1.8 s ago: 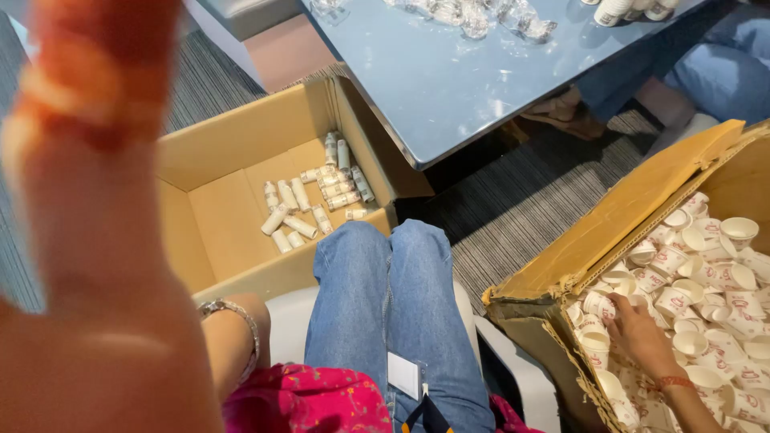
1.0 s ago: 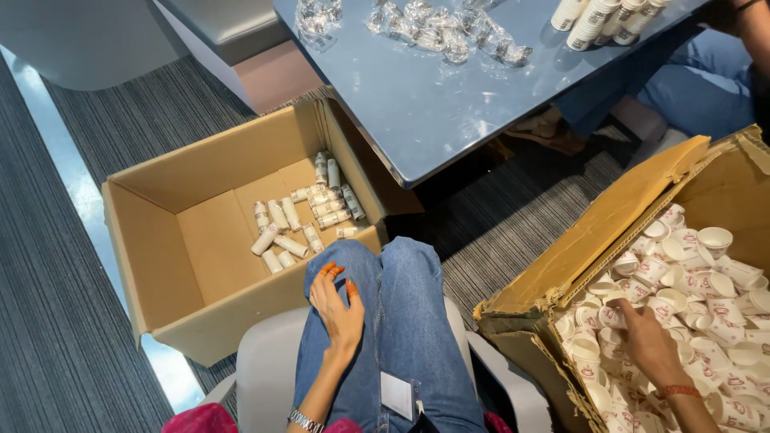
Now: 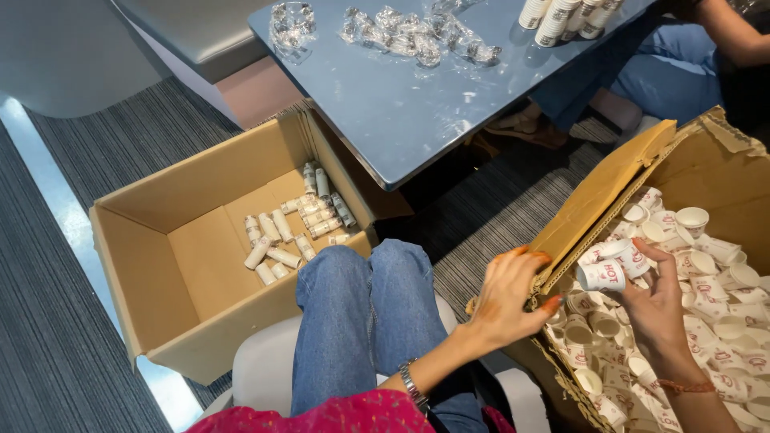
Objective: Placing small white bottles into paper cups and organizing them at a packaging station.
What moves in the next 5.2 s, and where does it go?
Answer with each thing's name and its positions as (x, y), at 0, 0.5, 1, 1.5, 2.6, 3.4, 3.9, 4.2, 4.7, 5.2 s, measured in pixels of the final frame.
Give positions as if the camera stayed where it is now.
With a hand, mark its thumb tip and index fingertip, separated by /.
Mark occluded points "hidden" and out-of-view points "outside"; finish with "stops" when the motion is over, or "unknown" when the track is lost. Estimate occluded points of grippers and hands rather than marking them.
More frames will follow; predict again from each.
white printed paper cup: (602, 277) (591, 275) (398, 154) (390, 159) stops
white printed paper cup: hidden hidden hidden (603, 262) (374, 149) (367, 143) (367, 138) (365, 142) (370, 141) (375, 125)
white printed paper cup: hidden hidden hidden (626, 252) (431, 125) (391, 141) (391, 139) (390, 142) (390, 150) (396, 142)
white printed paper cup: (630, 257) (633, 266) (605, 275) (647, 262) (463, 117) (412, 120) (413, 122) stops
left hand: (553, 297)/(543, 260) (589, 292)/(581, 254) (402, 164)/(389, 147) (413, 193)/(376, 174) (378, 149)/(378, 138) (379, 142)/(376, 133) (381, 136)/(374, 135) (375, 139)/(371, 136) (384, 139)/(379, 134) (392, 125)/(375, 119)
right hand: (615, 276)/(635, 246) (616, 276)/(635, 253) (594, 289)/(606, 262) (624, 271)/(644, 243) (468, 123)/(453, 113) (404, 125)/(409, 111) (405, 129)/(412, 114) (404, 131)/(411, 116) (405, 135)/(411, 130) (408, 129)/(413, 122)

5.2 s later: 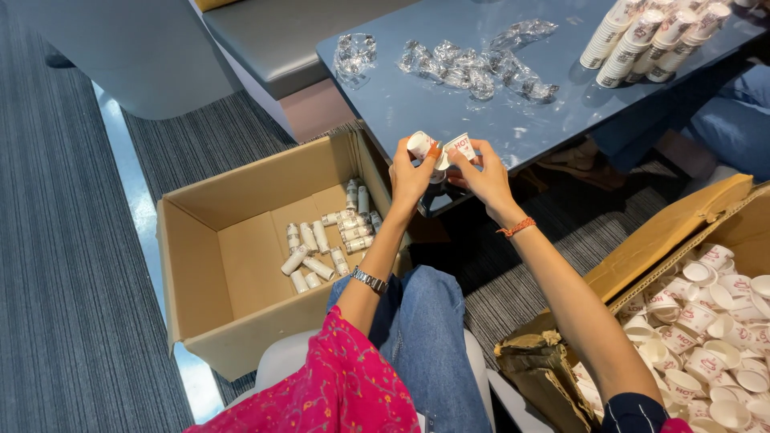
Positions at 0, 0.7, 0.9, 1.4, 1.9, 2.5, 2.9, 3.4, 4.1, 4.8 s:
white printed paper cup: (421, 146) (415, 152) (400, 164) (390, 182) (402, 181) (407, 173) (403, 162) (429, 161) (426, 156) (426, 166)
white printed paper cup: (460, 150) (459, 153) (463, 147) (439, 169) (441, 176) (438, 171) (434, 173) hidden hidden hidden
left hand: (437, 147)/(422, 139) (433, 152)/(417, 155) (409, 156)/(403, 158) (389, 175)/(395, 176) (410, 178)/(404, 174) (417, 170)/(405, 165) (415, 161)/(403, 153) (441, 173)/(432, 142) (441, 164)/(424, 138) (441, 171)/(425, 153)
right hand: (453, 153)/(459, 146) (449, 159)/(464, 147) (450, 153)/(474, 135) (431, 176)/(442, 156) (432, 189)/(440, 165) (430, 186)/(445, 155) (425, 190)/(446, 144) (434, 188)/(440, 149) (436, 184)/(443, 144) (436, 191)/(443, 164)

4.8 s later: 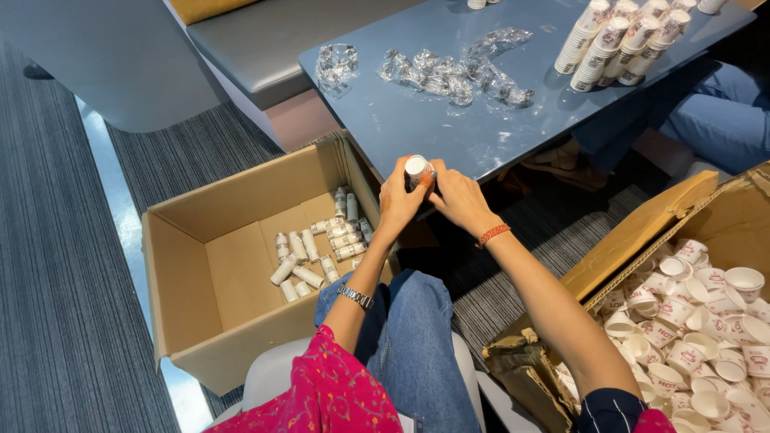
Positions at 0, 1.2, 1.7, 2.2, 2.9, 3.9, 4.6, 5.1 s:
white printed paper cup: hidden hidden hidden hidden hidden (644, 347) (455, 183) (422, 172)
white printed paper cup: hidden hidden hidden hidden hidden (664, 327) (474, 160) (437, 147)
left hand: (430, 174)/(414, 157) (432, 184)/(415, 168) (423, 190)/(411, 170) (431, 191)/(413, 168) (433, 194)/(396, 164) (435, 197)/(407, 170) (420, 200)/(401, 184) (404, 165)/(409, 163)
right hand: (426, 194)/(433, 167) (429, 197)/(433, 161) (426, 201)/(424, 156) (469, 201)/(488, 140) (583, 379)/(596, 339) (659, 351)/(667, 339) (472, 176)/(465, 163) (438, 165)/(436, 155)

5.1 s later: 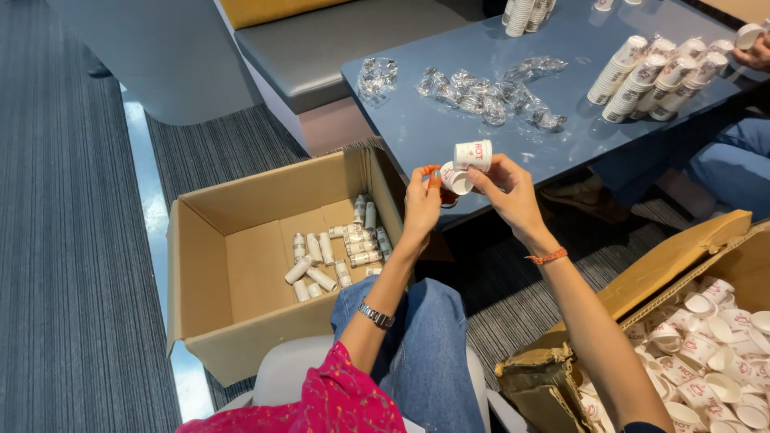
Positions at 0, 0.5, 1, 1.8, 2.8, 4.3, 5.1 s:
white printed paper cup: (473, 155) (463, 159) (460, 163) (467, 163) (459, 171) (453, 175) (448, 180)
left hand: (435, 170)/(440, 169) (434, 177)/(440, 166) (429, 183)/(434, 175) (432, 179)/(431, 171) (457, 205)/(440, 174) (450, 198)/(437, 178) (454, 203)/(415, 173)
right hand: (473, 172)/(471, 163) (462, 171)/(464, 165) (463, 173)/(461, 172) (459, 175)/(485, 150) (451, 183)/(470, 152) (451, 185)/(462, 155) (541, 201)/(572, 164)

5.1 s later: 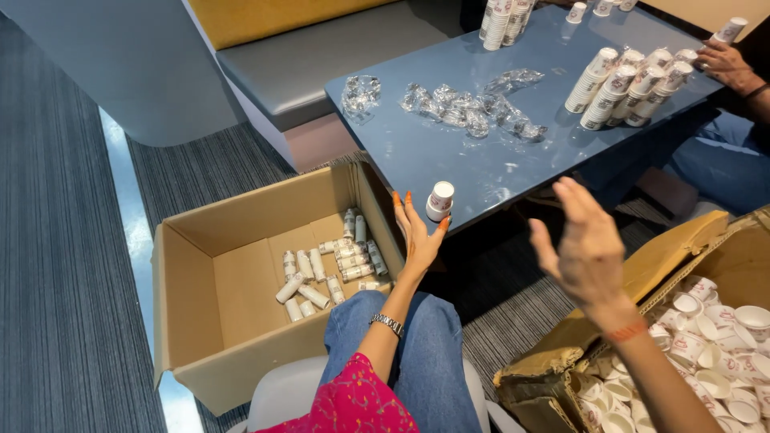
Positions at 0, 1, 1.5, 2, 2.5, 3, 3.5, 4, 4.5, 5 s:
white printed paper cup: hidden hidden hidden hidden hidden (587, 274) (448, 231) (423, 207) (440, 184) (450, 197)
short stack of white printed paper cups: hidden hidden hidden hidden hidden (613, 248) (467, 210) (493, 165) (484, 176) (486, 175)
short stack of white printed paper cups: hidden hidden hidden hidden (683, 357) (676, 258) (501, 201) (511, 160) (499, 182) (501, 180)
left hand: (449, 219)/(409, 191) (456, 222)/(435, 199) (454, 224)/(433, 200) (456, 222)/(436, 199) (451, 226)/(430, 204) (442, 232)/(394, 210) (472, 233)/(439, 193) (408, 193)/(424, 192) (451, 188)/(431, 166) (459, 206)/(445, 179)

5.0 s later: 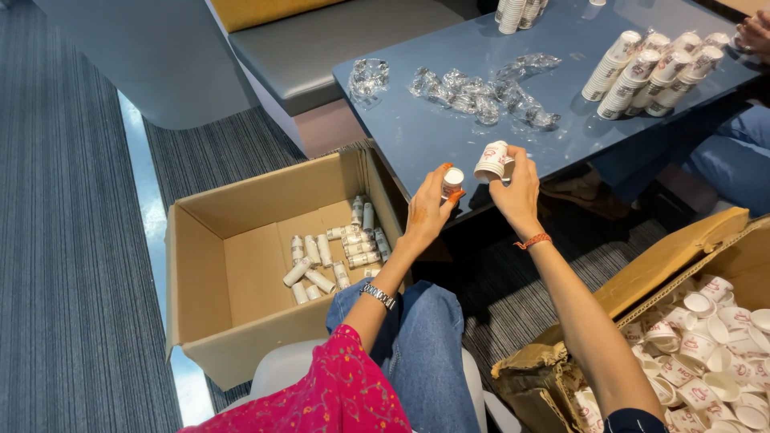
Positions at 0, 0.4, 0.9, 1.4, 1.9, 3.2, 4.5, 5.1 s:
short stack of white printed paper cups: (492, 161) (476, 179) (463, 207) (435, 210) (434, 220) (412, 245) (409, 232) (411, 236)
short stack of white printed paper cups: (508, 167) (493, 167) (482, 200) (489, 179) (484, 172) hidden (487, 174) (487, 174)
white printed paper cup: hidden hidden hidden hidden hidden (456, 161) (427, 205) (444, 164)
left hand: (462, 192)/(449, 165) (441, 191)/(418, 171) (469, 212)/(461, 203) (446, 218)/(421, 195) (447, 226)/(425, 201) (399, 240)/(414, 235) (390, 230)/(414, 232) (393, 235)/(414, 235)
right hand: (493, 175)/(505, 150) (485, 194)/(490, 161) (467, 223)/(474, 192) (475, 191)/(496, 166) (473, 178)/(494, 145) (453, 170)/(458, 146) (425, 214)/(432, 194) (455, 183)/(449, 160)

